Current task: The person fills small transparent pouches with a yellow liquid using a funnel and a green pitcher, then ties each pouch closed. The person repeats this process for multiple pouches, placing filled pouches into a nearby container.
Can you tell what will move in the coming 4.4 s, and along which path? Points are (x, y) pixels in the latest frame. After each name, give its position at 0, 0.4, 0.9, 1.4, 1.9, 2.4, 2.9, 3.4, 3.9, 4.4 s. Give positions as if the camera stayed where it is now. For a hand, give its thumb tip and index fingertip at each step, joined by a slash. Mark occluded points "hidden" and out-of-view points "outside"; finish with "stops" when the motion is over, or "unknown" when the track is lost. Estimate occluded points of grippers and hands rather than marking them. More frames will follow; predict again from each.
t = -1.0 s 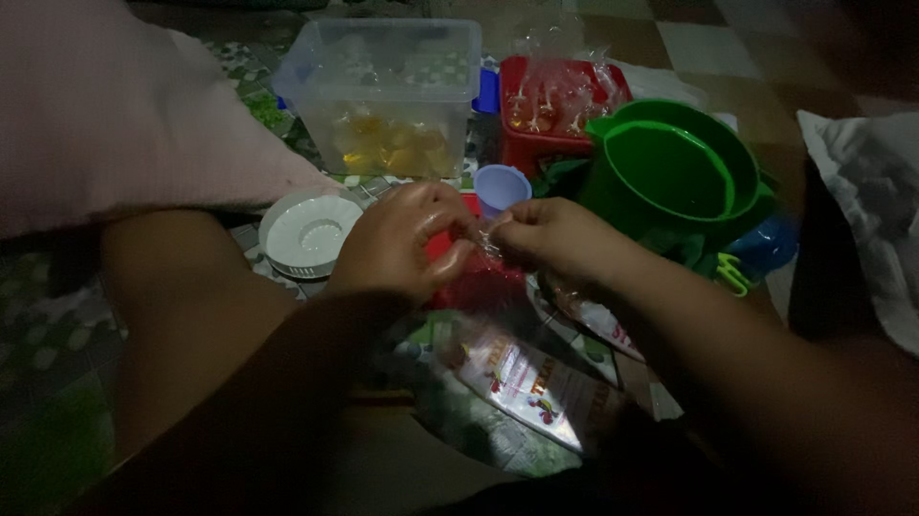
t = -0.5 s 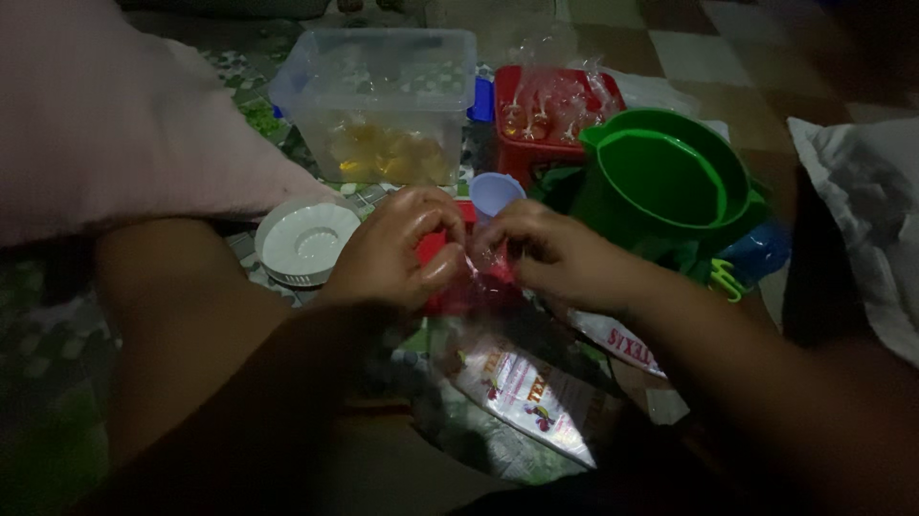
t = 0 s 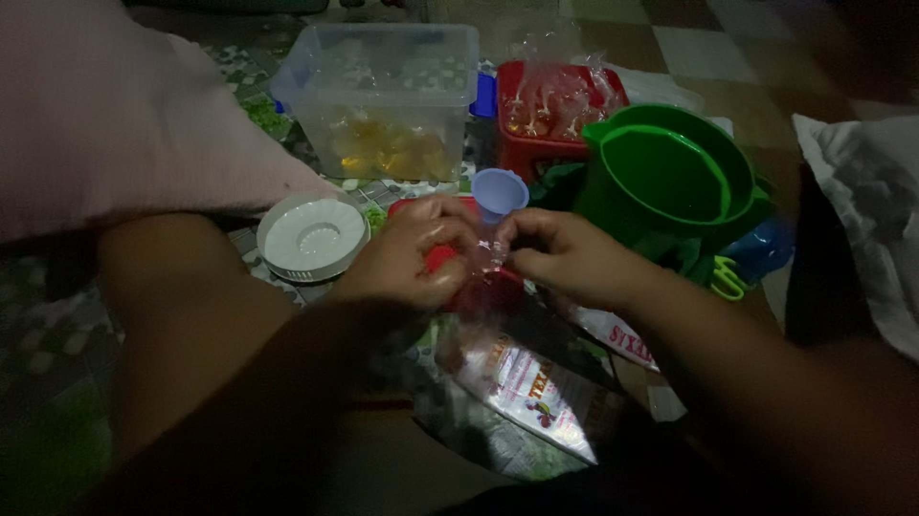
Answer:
small transparent plastic pouch: (485, 275) (472, 276) (462, 253) (465, 240) (455, 238) (446, 261) (460, 265) (467, 271) stops
small light blue funnel: (498, 195) (498, 195) (500, 190) (515, 157) (490, 155) (471, 197) (471, 199) (468, 215) stops
left hand: (456, 272)/(468, 262) (435, 251)/(443, 246) (457, 259)/(467, 264) (450, 247)/(465, 244) (448, 239)/(466, 238) (428, 213)/(457, 227) (464, 255)/(476, 259) (474, 264)/(478, 260) (465, 257)/(465, 271) (469, 243)/(482, 248)
right hand: (516, 265)/(503, 257) (509, 279)/(502, 278) (527, 202)/(517, 182) (523, 192)/(533, 177) (514, 170)/(517, 153) (497, 203)/(499, 188) (500, 208)/(500, 190) (497, 224)/(491, 198) (493, 216)/(489, 189) (490, 216)/(490, 199)

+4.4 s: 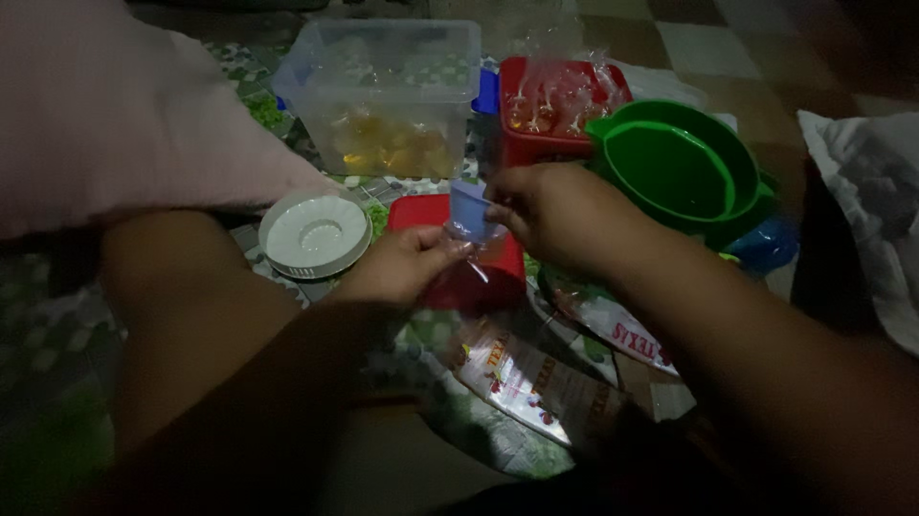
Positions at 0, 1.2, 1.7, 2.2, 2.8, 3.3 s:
small light blue funnel: (470, 212) (473, 207) (470, 213) (476, 197) (484, 171) (472, 185)
right hand: (488, 215)/(488, 198) (495, 209)/(487, 184) (513, 217)/(487, 183) (516, 204)/(505, 186) (518, 166)/(510, 157) (515, 184)/(485, 157)

